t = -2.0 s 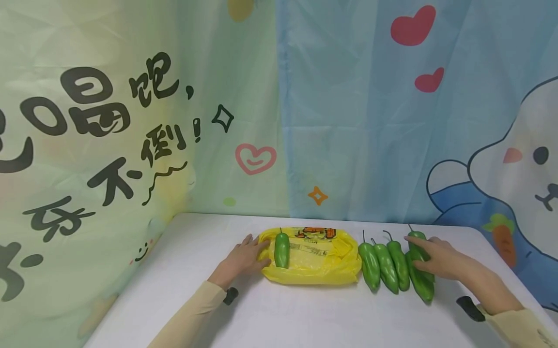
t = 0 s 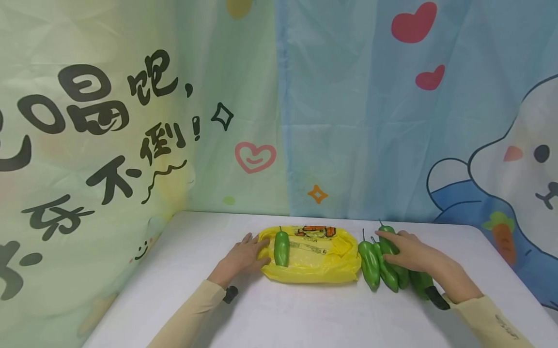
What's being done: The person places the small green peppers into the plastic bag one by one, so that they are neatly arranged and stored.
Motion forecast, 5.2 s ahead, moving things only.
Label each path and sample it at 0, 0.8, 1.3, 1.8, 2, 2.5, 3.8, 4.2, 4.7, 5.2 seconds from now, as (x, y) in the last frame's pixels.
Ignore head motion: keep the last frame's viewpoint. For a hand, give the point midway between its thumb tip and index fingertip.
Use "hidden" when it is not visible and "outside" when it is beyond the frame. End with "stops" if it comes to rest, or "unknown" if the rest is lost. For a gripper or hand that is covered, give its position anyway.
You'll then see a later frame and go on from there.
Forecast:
small green pepper: (389, 243) (375, 240) (364, 239) (357, 238) (354, 237) (347, 238) (329, 240) (323, 241) (314, 246) (306, 246)
right hand: (383, 244) (370, 242) (359, 241) (353, 239) (350, 239) (342, 237) (325, 236) (319, 238) (311, 244) (304, 243)

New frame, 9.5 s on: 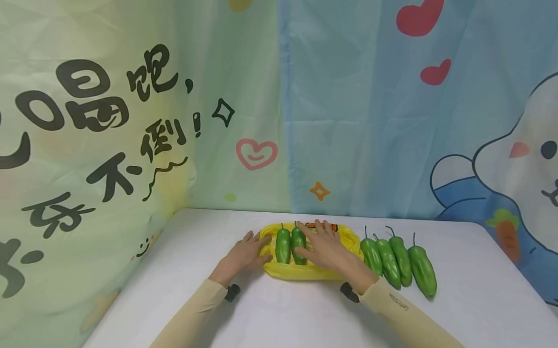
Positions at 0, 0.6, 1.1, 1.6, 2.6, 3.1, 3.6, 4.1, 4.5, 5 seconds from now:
right hand: (304, 233) (312, 233) (318, 233) (326, 233) (347, 236) (358, 238) (369, 240) (377, 244) (387, 247) (400, 248)

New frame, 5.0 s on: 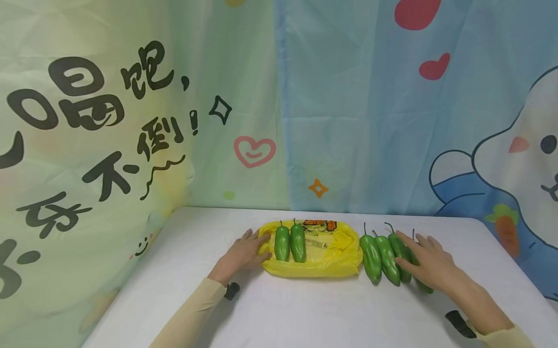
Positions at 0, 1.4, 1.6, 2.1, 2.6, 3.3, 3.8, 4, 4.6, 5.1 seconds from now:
small green pepper: (422, 271) (422, 266) (422, 266) (422, 266) (423, 265) (426, 260) (424, 258) (424, 257) (417, 253) (411, 249)
right hand: (399, 245) (414, 259) (414, 258) (415, 255) (417, 255) (420, 250) (418, 247) (418, 246) (412, 243) (407, 239)

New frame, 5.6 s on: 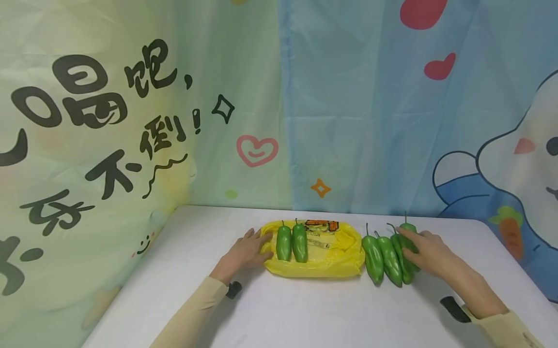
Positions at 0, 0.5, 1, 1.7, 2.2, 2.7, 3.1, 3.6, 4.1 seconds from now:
small green pepper: (410, 246) (404, 244) (397, 242) (388, 239) (380, 237) (370, 235) (363, 235) (354, 234) (343, 233)
right hand: (404, 237) (397, 236) (391, 235) (382, 231) (373, 229) (364, 228) (358, 228) (348, 227) (337, 226)

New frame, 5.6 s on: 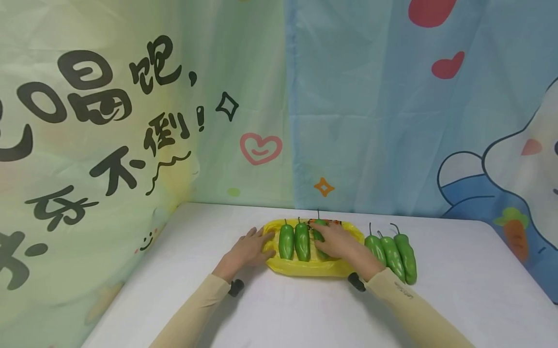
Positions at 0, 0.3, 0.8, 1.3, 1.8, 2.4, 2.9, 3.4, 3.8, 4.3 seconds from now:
right hand: (318, 231) (316, 232) (316, 231) (316, 231) (317, 229) (317, 228) (319, 228) (321, 228) (327, 229) (336, 230)

